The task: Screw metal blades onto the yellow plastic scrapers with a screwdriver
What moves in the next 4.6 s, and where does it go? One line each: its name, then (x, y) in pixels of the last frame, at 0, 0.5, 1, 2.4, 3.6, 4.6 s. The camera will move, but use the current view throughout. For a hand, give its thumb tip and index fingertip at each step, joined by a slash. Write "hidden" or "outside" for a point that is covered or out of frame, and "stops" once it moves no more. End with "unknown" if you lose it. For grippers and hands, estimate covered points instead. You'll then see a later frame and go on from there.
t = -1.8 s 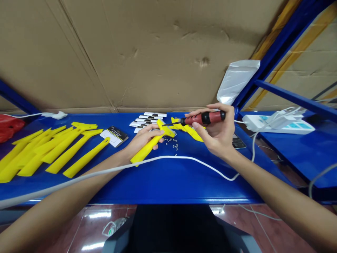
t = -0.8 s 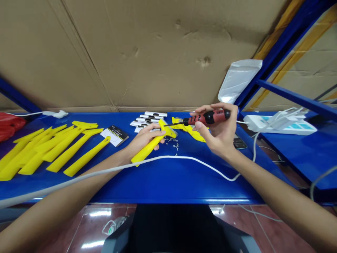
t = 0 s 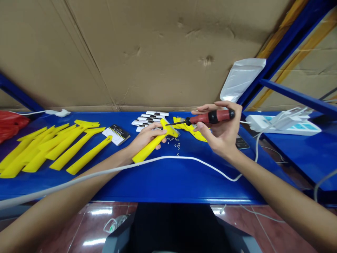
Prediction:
red and black screwdriver: (210, 117) (209, 117) (196, 126) (209, 117) (213, 115) (238, 104)
yellow plastic scraper: (152, 145) (151, 144) (158, 135) (166, 126) (174, 121) (201, 96)
left hand: (169, 131)/(166, 128) (167, 132)/(164, 125) (168, 127)/(164, 114) (167, 124)/(177, 131) (159, 114)/(152, 111) (153, 115)/(156, 114)
right hand: (196, 126)/(216, 107) (194, 124)/(214, 107) (184, 129)/(187, 128) (194, 117)/(193, 111) (201, 114)/(203, 119) (223, 96)/(230, 103)

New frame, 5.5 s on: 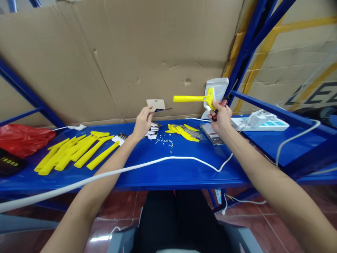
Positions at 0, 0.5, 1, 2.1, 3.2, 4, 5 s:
red and black screwdriver: (222, 105) (222, 104) (218, 103) (205, 105) (206, 105) (216, 124) hidden
yellow plastic scraper: (195, 99) (193, 99) (187, 107) (174, 123) (175, 122) (159, 119) (165, 133)
black and white packaging card: (157, 105) (164, 108) (166, 111) (182, 111) (184, 110) (165, 98) (179, 121)
left hand: (152, 114)/(154, 113) (156, 118)/(157, 121) (160, 121)/(162, 122) (171, 116)/(166, 117) (179, 124)/(178, 118) (160, 110)/(174, 107) (172, 123)/(173, 125)
right hand: (211, 99)/(217, 104) (211, 99)/(216, 103) (206, 100)/(210, 104) (191, 107)/(197, 109) (194, 104)/(198, 108) (210, 137)/(215, 126) unknown

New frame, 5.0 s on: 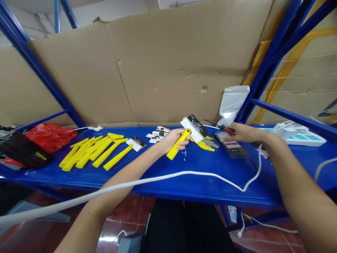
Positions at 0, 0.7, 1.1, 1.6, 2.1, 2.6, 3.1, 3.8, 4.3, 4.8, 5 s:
red and black screwdriver: hidden (219, 126) (212, 127) (212, 128) (209, 131) (208, 131) (209, 130) (207, 129) (203, 136) (206, 134) (206, 134)
yellow plastic scraper: (181, 141) (176, 147) (179, 149) (152, 146) (134, 148) (119, 149) stops
black and white packaging card: (194, 128) (191, 127) (193, 133) (168, 129) (150, 135) (136, 140) stops
yellow plastic scraper: hidden hidden hidden hidden hidden hidden (97, 146) (154, 122) (170, 138) (169, 140) (169, 140)
left hand: (188, 130)/(189, 132) (189, 135)/(183, 138) (193, 143)/(194, 150) (161, 133)/(160, 139) unknown

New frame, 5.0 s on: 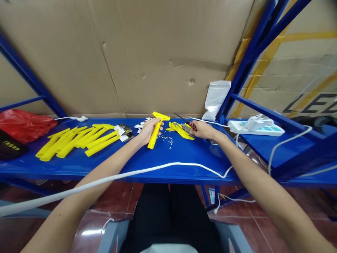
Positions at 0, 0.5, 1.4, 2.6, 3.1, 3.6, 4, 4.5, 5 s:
red and black screwdriver: (192, 125) (193, 123) (208, 108) (187, 122) (189, 121) (186, 126) (191, 121) (199, 115) (189, 120)
yellow plastic scraper: (156, 130) (157, 131) (161, 138) (161, 143) (160, 140) (157, 132) (158, 139) (158, 140) (156, 142)
metal blade: hidden (188, 127) (192, 113) (178, 129) (173, 122) (164, 111) (169, 121) (171, 125) (171, 128)
yellow plastic clamp plate: hidden hidden hidden hidden hidden hidden (186, 129) (188, 118) (180, 128)
left hand: (162, 118)/(161, 120) (164, 119)/(162, 122) (171, 127)/(171, 127) (175, 129)/(176, 131) (174, 123)/(172, 125) (165, 113)/(165, 115) (169, 122)/(168, 125) (170, 126)/(170, 127) (173, 130)/(172, 132)
right hand: (191, 133)/(193, 129) (192, 131)/(194, 127) (189, 111)/(203, 114) (173, 127)/(184, 128) (178, 121)/(184, 128) (180, 133)/(188, 130) (184, 125)/(191, 125) (183, 117)/(191, 116) (175, 126)/(182, 120)

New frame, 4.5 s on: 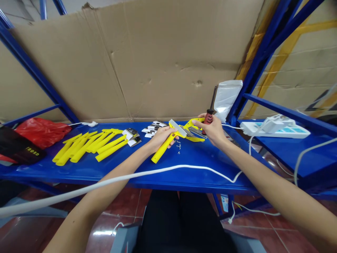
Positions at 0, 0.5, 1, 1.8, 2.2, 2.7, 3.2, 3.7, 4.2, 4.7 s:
red and black screwdriver: (209, 117) (199, 124) (191, 130) (189, 133) (190, 131) (190, 132) (193, 131) (203, 122) (230, 128) (226, 129)
yellow plastic scraper: (166, 145) (165, 147) (165, 151) (167, 152) (168, 150) (167, 149) (167, 149) (171, 141) (165, 128) (164, 135)
metal blade: (179, 129) (179, 132) (184, 142) (185, 141) (186, 140) (186, 136) (187, 136) (185, 124) (165, 108) (168, 115)
yellow plastic clamp plate: (196, 121) (189, 132) (184, 136) (183, 137) (183, 136) (182, 136) (183, 136) (182, 126) (165, 112) (167, 118)
left hand: (178, 130)/(178, 131) (181, 134)/(181, 136) (183, 141)/(183, 144) (187, 143)/(185, 144) (187, 141)/(184, 142) (186, 138)/(184, 141) (188, 139)/(185, 141) (185, 131)/(184, 132) (168, 115)/(168, 116) (171, 119)/(172, 121)
right hand: (191, 120)/(199, 118) (184, 130)/(190, 123) (179, 139)/(184, 131) (179, 137)/(187, 138) (180, 133)/(186, 136) (180, 137)/(188, 137) (181, 138)/(187, 134) (191, 132)/(201, 129) (229, 135)/(234, 123) (222, 136)/(230, 127)

